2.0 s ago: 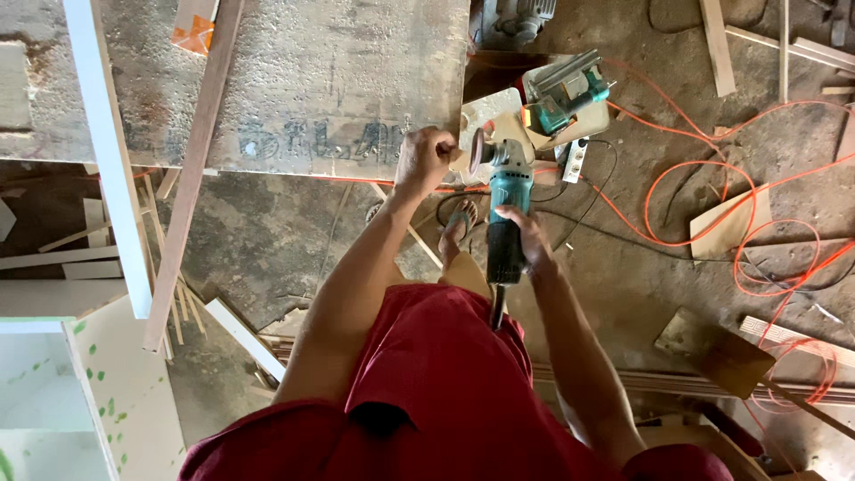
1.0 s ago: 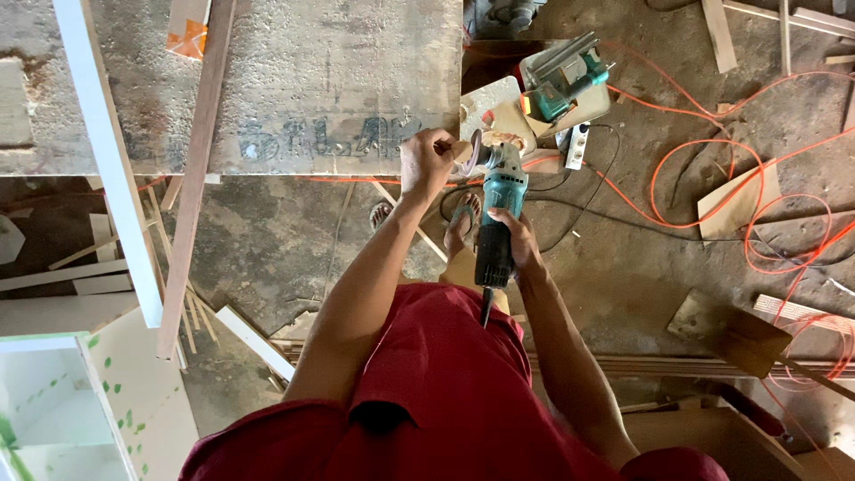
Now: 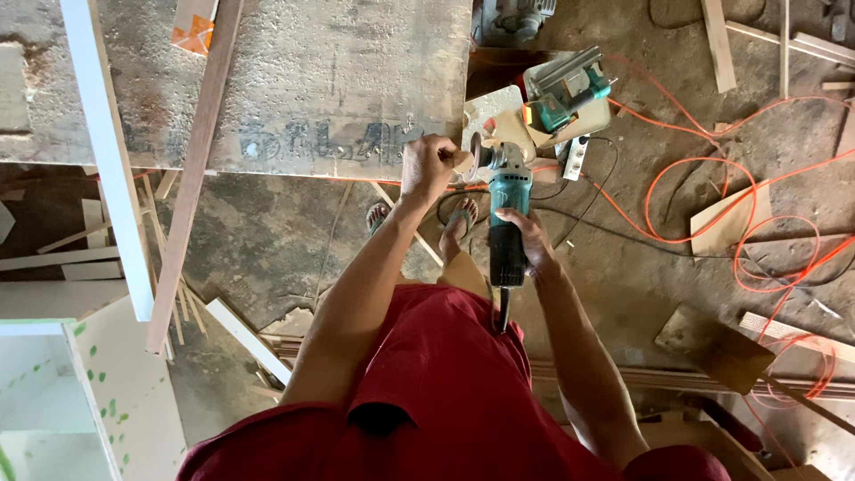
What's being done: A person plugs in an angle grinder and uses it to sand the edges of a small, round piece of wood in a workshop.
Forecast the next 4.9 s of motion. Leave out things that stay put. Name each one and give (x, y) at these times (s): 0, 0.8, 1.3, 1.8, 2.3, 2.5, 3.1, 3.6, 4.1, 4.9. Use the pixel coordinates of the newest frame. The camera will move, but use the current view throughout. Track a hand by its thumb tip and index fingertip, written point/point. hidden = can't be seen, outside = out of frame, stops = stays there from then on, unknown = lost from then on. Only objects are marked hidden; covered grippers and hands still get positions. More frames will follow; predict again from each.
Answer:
teal and black angle grinder: (509, 208) (522, 200) (541, 218) (520, 220) (504, 221) (503, 221) (504, 219) (504, 219) (505, 212) (511, 205)
left hand: (467, 156)/(460, 156) (463, 156)/(461, 151) (465, 166)/(458, 155) (459, 171)/(458, 153) (456, 172)/(453, 150) (456, 173)/(453, 152) (458, 165)/(454, 150) (450, 166)/(455, 151) stops
right hand: (490, 217)/(496, 213) (506, 206)/(509, 202) (529, 224)/(528, 222) (502, 229)/(505, 225) (490, 225)/(493, 220) (489, 225)/(493, 220) (486, 227)/(492, 222) (485, 226)/(491, 222) (482, 219)/(491, 218) (489, 216)/(493, 209)

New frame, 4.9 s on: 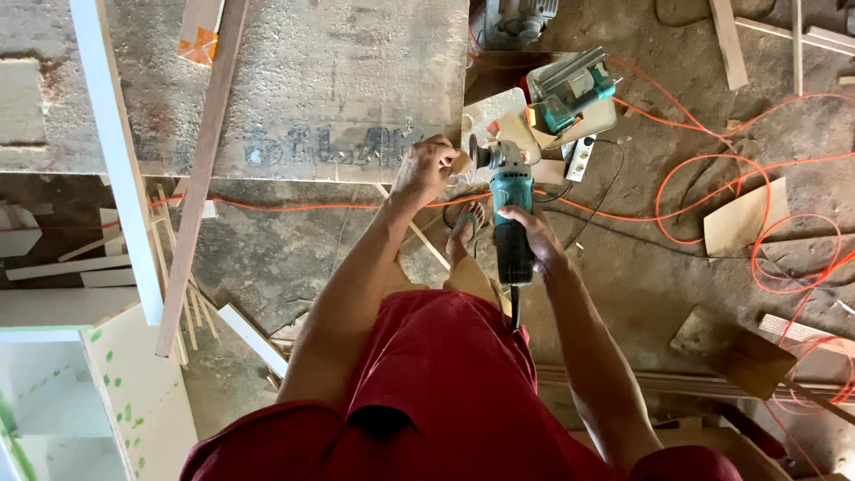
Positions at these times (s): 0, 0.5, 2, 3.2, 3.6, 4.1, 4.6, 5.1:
teal and black angle grinder: (512, 207) (506, 222) (509, 212) (508, 207) (516, 204) (531, 222) (519, 222) (507, 218)
right hand: (489, 218)/(495, 212) (487, 229)/(492, 225) (491, 216)/(493, 210) (488, 215)/(494, 211) (497, 211)/(494, 207) (517, 226)/(522, 221) (497, 229)/(505, 222) (490, 228)/(496, 225)

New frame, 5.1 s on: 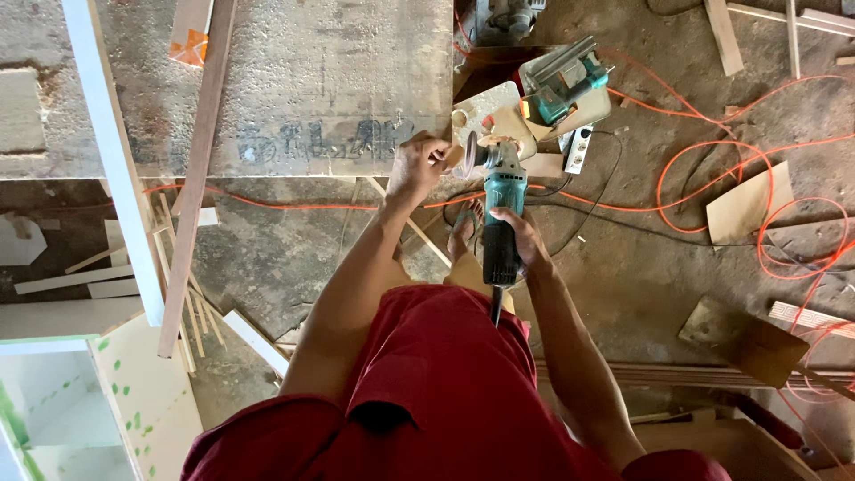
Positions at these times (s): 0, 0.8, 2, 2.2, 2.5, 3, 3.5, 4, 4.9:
teal and black angle grinder: (502, 208) (496, 210) (505, 199) (510, 197) (512, 189) (525, 203) (514, 209) (500, 214) (495, 212)
right hand: (485, 219)/(492, 216) (479, 218)/(485, 213) (486, 212)/(495, 205) (491, 211)/(495, 204) (491, 201)/(495, 195) (506, 210)/(508, 211) (493, 220)/(500, 217) (482, 219)/(488, 215) (478, 217)/(483, 214)

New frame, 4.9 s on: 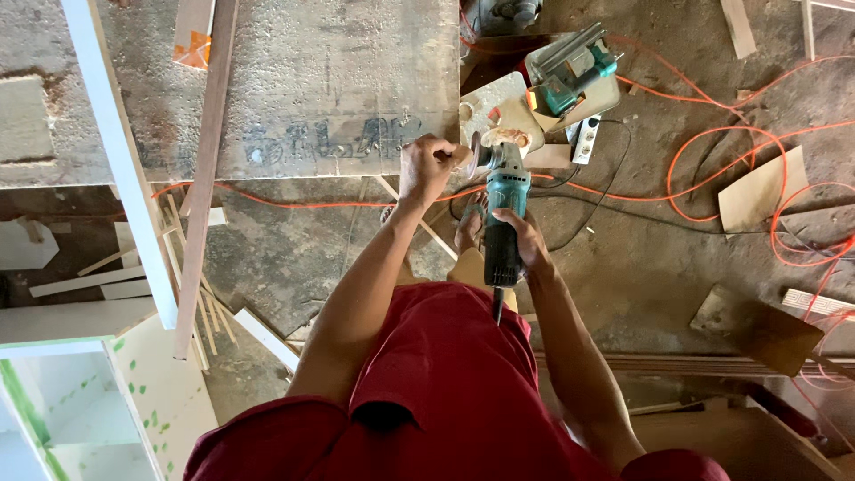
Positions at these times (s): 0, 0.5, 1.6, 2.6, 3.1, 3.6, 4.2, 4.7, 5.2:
teal and black angle grinder: (505, 210) (510, 201) (502, 216) (510, 202) (521, 189) (525, 208) (510, 216) (499, 219) (497, 222)
right hand: (488, 216)/(493, 212) (490, 209)/(496, 204) (484, 222)/(491, 214) (493, 212)/(497, 203) (500, 196)/(504, 191) (505, 212)/(510, 206) (497, 220)/(503, 215) (483, 224)/(487, 220) (482, 224)/(490, 220)

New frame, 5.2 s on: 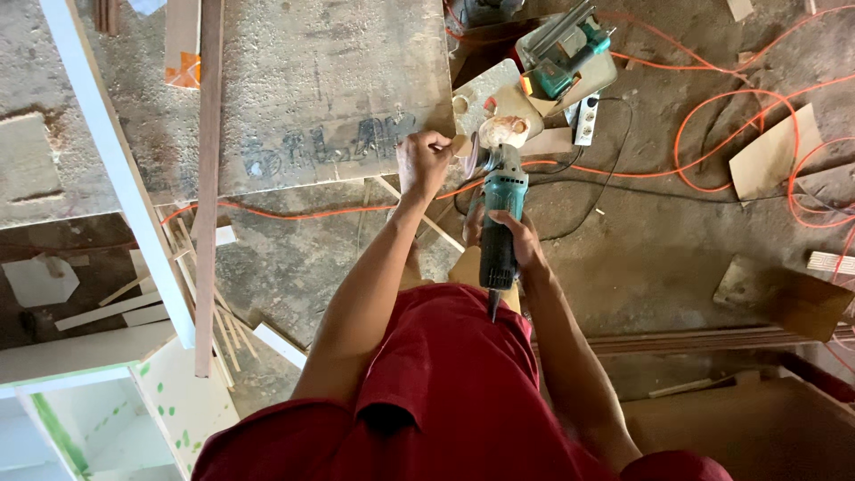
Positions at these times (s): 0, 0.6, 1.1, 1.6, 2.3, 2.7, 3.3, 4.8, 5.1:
teal and black angle grinder: (502, 211) (515, 208) (506, 206) (506, 202) (514, 189) (511, 190) (501, 208) (517, 181) (543, 185)
right hand: (487, 215)/(495, 210) (496, 212)/(504, 205) (491, 216)/(495, 207) (486, 208)/(493, 199) (497, 199)/(502, 192) (492, 199)/(497, 194) (489, 214)/(497, 209) (501, 197)/(506, 191) (528, 191)/(531, 186)

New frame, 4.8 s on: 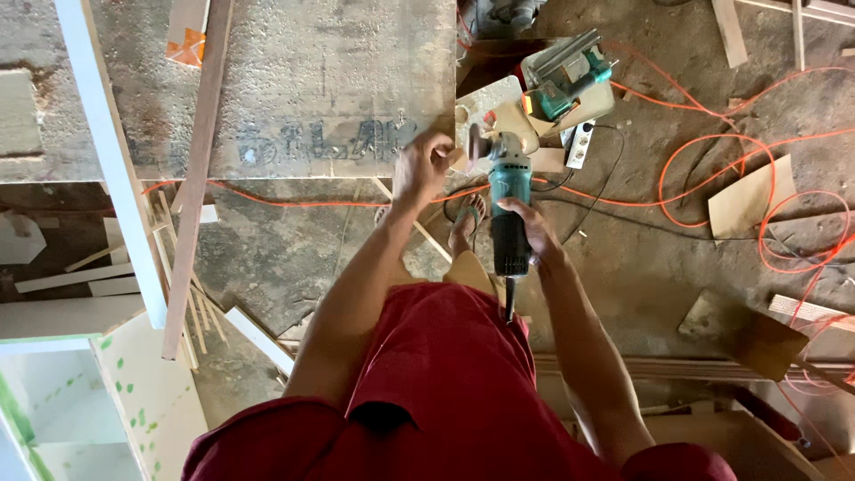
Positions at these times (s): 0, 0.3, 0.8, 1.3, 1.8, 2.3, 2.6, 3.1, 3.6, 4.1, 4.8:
teal and black angle grinder: (509, 199) (533, 206) (537, 215) (512, 222) (494, 225) (488, 230) (485, 229) (484, 228) (487, 223) (488, 225) (470, 230)
left hand: (453, 158)/(454, 153) (452, 170)/(463, 160) (448, 174)/(452, 161) (446, 175)/(448, 152) (442, 168)/(450, 152) stops
right hand: (492, 213)/(497, 208) (518, 210)/(521, 205) (523, 219)/(526, 211) (496, 230)/(500, 224) (478, 229)/(483, 224) (467, 231)/(478, 222) (466, 231)/(475, 222) (462, 230)/(471, 221) (469, 225)/(478, 218) (468, 224)/(476, 221) (448, 227)/(455, 224)

